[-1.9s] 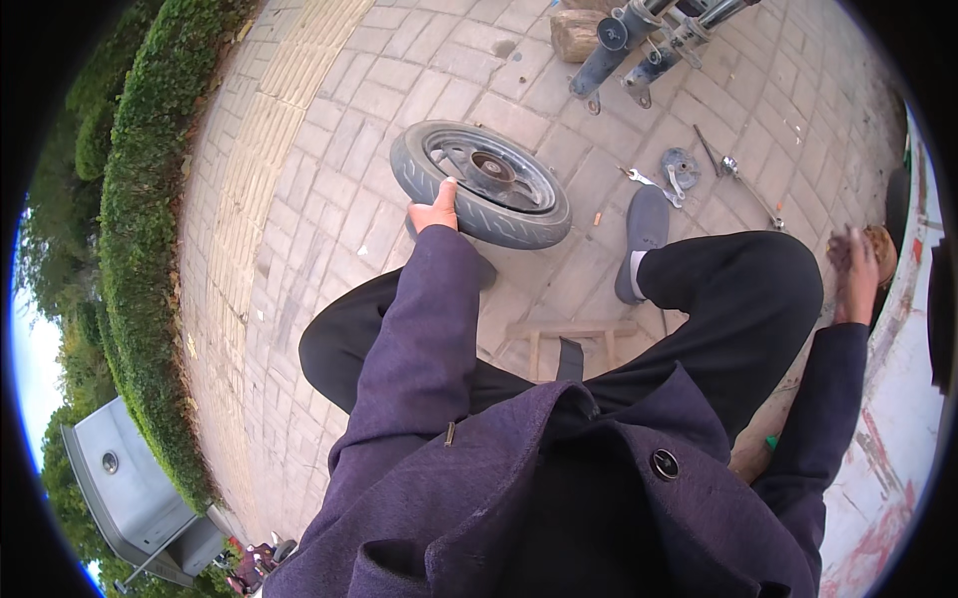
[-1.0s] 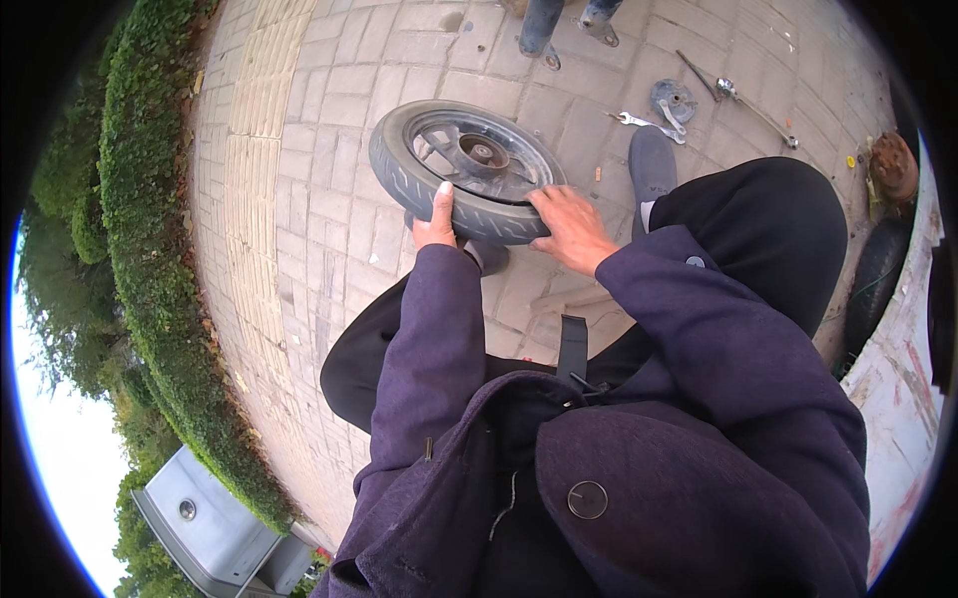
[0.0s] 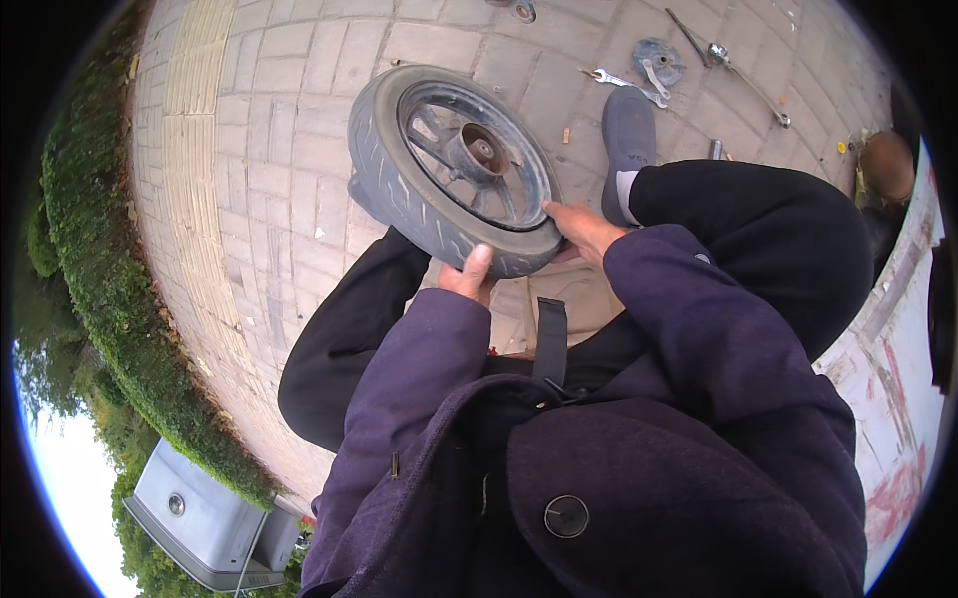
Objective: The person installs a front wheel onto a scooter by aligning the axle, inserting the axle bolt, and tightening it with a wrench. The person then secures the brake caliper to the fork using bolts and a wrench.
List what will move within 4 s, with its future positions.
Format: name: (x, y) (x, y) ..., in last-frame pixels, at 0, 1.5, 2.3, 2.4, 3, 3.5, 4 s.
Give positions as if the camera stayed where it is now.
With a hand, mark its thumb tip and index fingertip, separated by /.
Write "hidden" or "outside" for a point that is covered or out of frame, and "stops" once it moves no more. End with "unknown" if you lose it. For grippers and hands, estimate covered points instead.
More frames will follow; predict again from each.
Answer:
scooter wheel with black tire: (455, 167) (436, 138) (419, 133) (419, 134) (418, 133) (434, 123) (483, 109)
left hand: (476, 252)/(471, 219) (473, 194)/(426, 173) (363, 173)/(405, 159) (361, 172)/(402, 159) (375, 176)/(407, 162) (411, 131)/(456, 121) (491, 115)/(498, 135)
right hand: (539, 204)/(540, 219) (529, 192)/(525, 185) (514, 193)/(516, 185) (513, 193)/(515, 184) (510, 168)/(520, 166) (457, 159)/(484, 128) (517, 125)/(535, 128)

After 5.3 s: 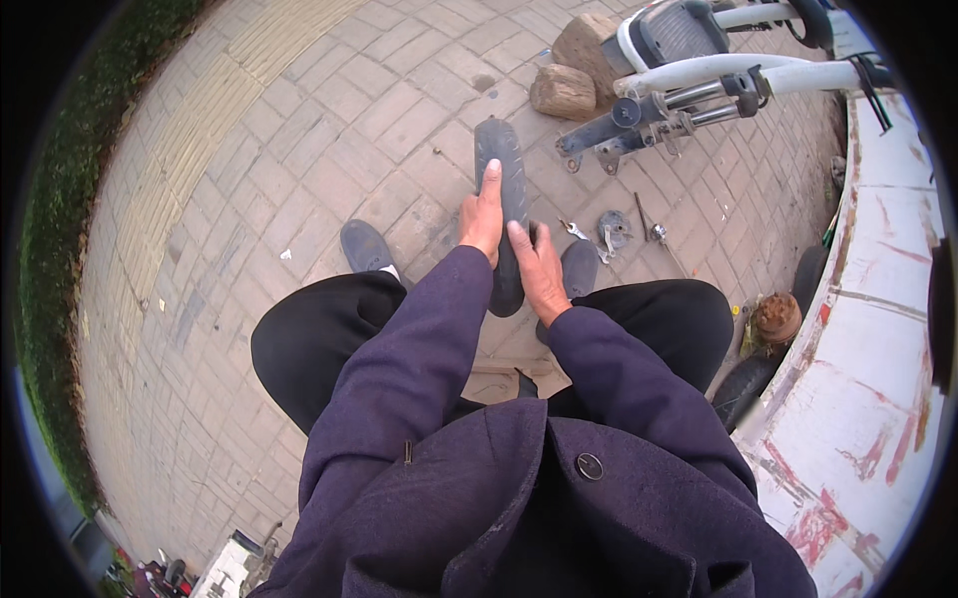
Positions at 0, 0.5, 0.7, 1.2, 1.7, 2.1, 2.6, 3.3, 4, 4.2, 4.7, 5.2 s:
scooter wheel with black tire: (501, 209) (506, 215) (486, 211) (478, 206) (455, 211) (460, 210) (451, 211) (466, 217) (508, 239) (516, 238) (542, 242) (534, 251)
left hand: (494, 163)/(501, 200) (503, 233)/(508, 236) (472, 244)/(490, 245) (434, 216)/(451, 210) (427, 184)/(418, 193) (421, 179)/(430, 191) (397, 175)/(414, 189) (437, 209)/(439, 210) (546, 292)/(535, 269) (557, 299)/(541, 267) (471, 228)/(464, 227) (511, 224)/(509, 234)
right hand: (515, 223)/(526, 224) (537, 217)/(524, 237) (505, 225)/(508, 243) (475, 210)/(487, 229) (770, 259)/(743, 245) (640, 322)/(627, 326) (598, 315)/(598, 322) (647, 309)/(642, 314) (508, 279)/(546, 250) (526, 270)/(555, 244) (569, 260)/(581, 239) (551, 284)/(574, 250)

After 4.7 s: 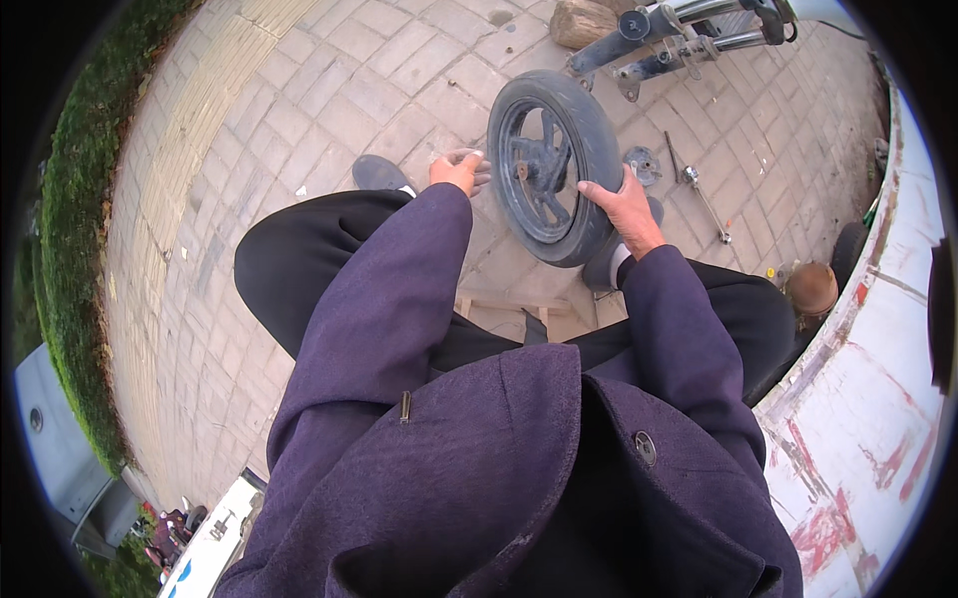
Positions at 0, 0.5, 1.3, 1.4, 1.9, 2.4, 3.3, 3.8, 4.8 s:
scooter wheel with black tire: (554, 166) (545, 175) (502, 167) (503, 163) (507, 154) (503, 171) (493, 166) (482, 184) (479, 190)
round metal drum brake plate with lever: (642, 166) (642, 166) (642, 166) (642, 166) (642, 166) (642, 166) (635, 167) (586, 177) (497, 189)
left hand: (480, 152)/(475, 154) (520, 145)/(522, 160) (503, 169)/(490, 172) (501, 162)/(485, 167) (504, 152)/(489, 151) (480, 136)/(482, 147) (468, 133)/(472, 143) (471, 153)/(461, 148) (460, 173)/(451, 159)
right hand: (581, 184)/(598, 166) (561, 208)/(590, 176) (487, 249)/(524, 217) (485, 242)/(524, 212) (492, 229)/(529, 201) (608, 164)/(614, 175) (656, 171)/(646, 175) (623, 185)/(609, 183) (513, 192)/(512, 206)

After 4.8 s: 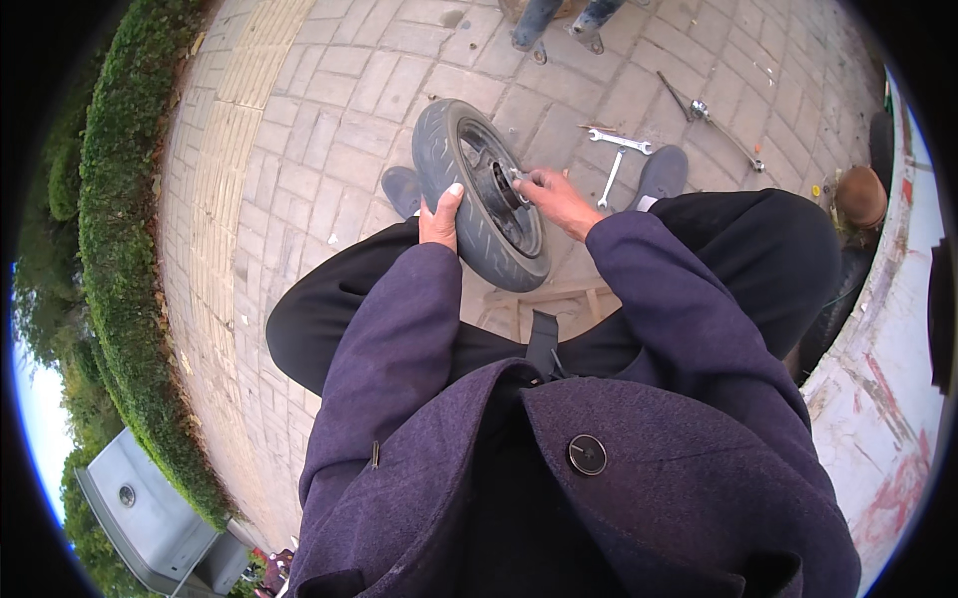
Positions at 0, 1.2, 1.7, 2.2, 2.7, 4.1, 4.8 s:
left hand: (453, 186)/(446, 173) (451, 181)/(448, 170) (447, 179)/(445, 170) (446, 178)/(444, 169) (439, 176)/(448, 170) stops
right hand: (517, 185)/(522, 198) (506, 164)/(506, 168) (507, 168)/(514, 180) (510, 178)/(508, 179) (510, 173)/(512, 184) (509, 169)/(517, 183) (501, 173)/(508, 172)

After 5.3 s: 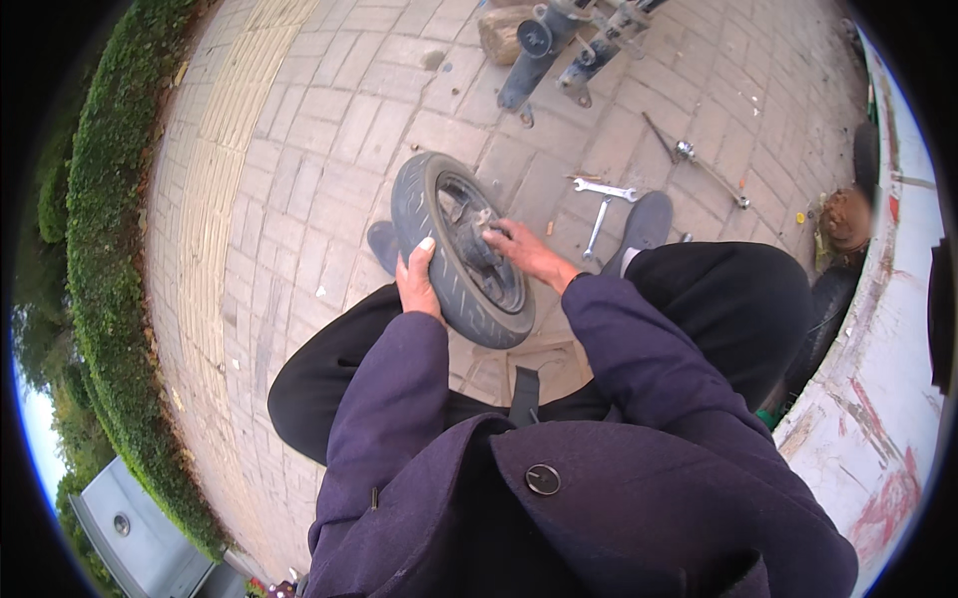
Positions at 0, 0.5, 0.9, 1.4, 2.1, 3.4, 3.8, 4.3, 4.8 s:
scooter wheel with black tire: (463, 250) (478, 247) (485, 251) (532, 241) (585, 183) (549, 113) stops
round metal drum brake plate with lever: (479, 238) (489, 228) (498, 235) hidden hidden (538, 102) (532, 103) (524, 95) (538, 95)
left hand: (420, 242)/(427, 230) (452, 235)/(443, 226) (471, 248)/(462, 238) (579, 267)/(548, 248) (645, 182)/(595, 179) (586, 96)/(561, 89) (575, 79)/(557, 84) (564, 75)/(546, 83) (552, 72)/(538, 82)
right hand: (482, 233)/(489, 227) (488, 234)/(493, 221) (486, 249)/(491, 230) (551, 263)/(540, 256) (606, 196)/(587, 197) (550, 134)/(531, 121) (548, 129)/(529, 122) (533, 121)/(516, 118) (549, 120)/(527, 115)

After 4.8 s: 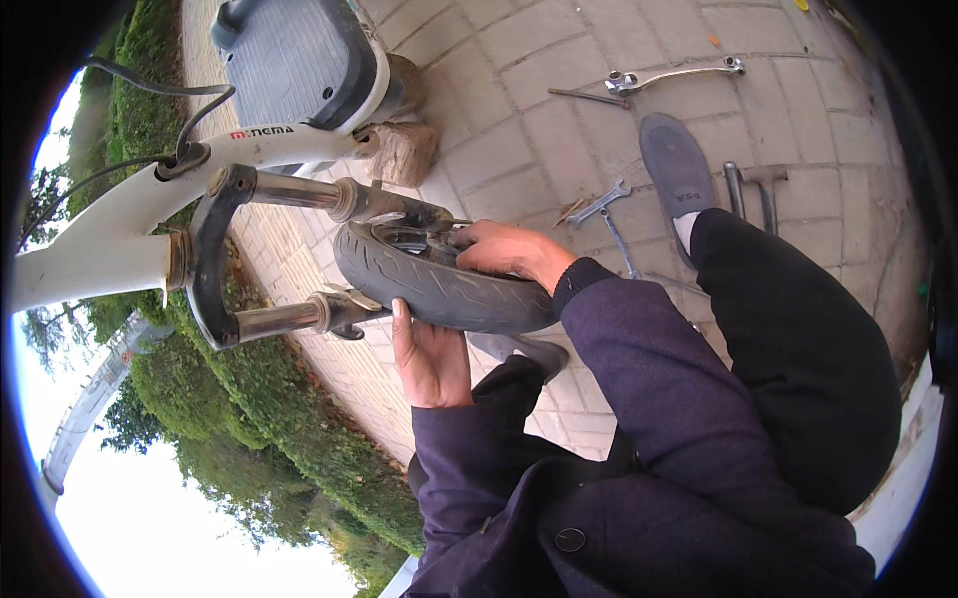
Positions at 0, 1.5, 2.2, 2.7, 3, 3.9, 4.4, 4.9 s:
scooter wheel with black tire: (445, 278) (456, 274) (432, 280) (435, 287) (443, 283) (426, 287) (431, 289) (434, 289)
round metal drum brake plate with lever: (439, 244) (453, 242) (456, 260) (468, 259) (474, 249) (460, 260) stops
left hand: (391, 302)/(411, 273) (385, 308)/(396, 277) (364, 317)/(384, 283) (368, 299)/(395, 274) (375, 297)/(397, 269) (363, 305)/(386, 280) stops
right hand: (461, 265)/(454, 257) (474, 256)/(476, 248) (473, 245)/(479, 243) (463, 251)/(466, 243) (472, 241)/(476, 239) (449, 267)/(459, 257) (460, 285)/(472, 247) (459, 279)/(461, 216)

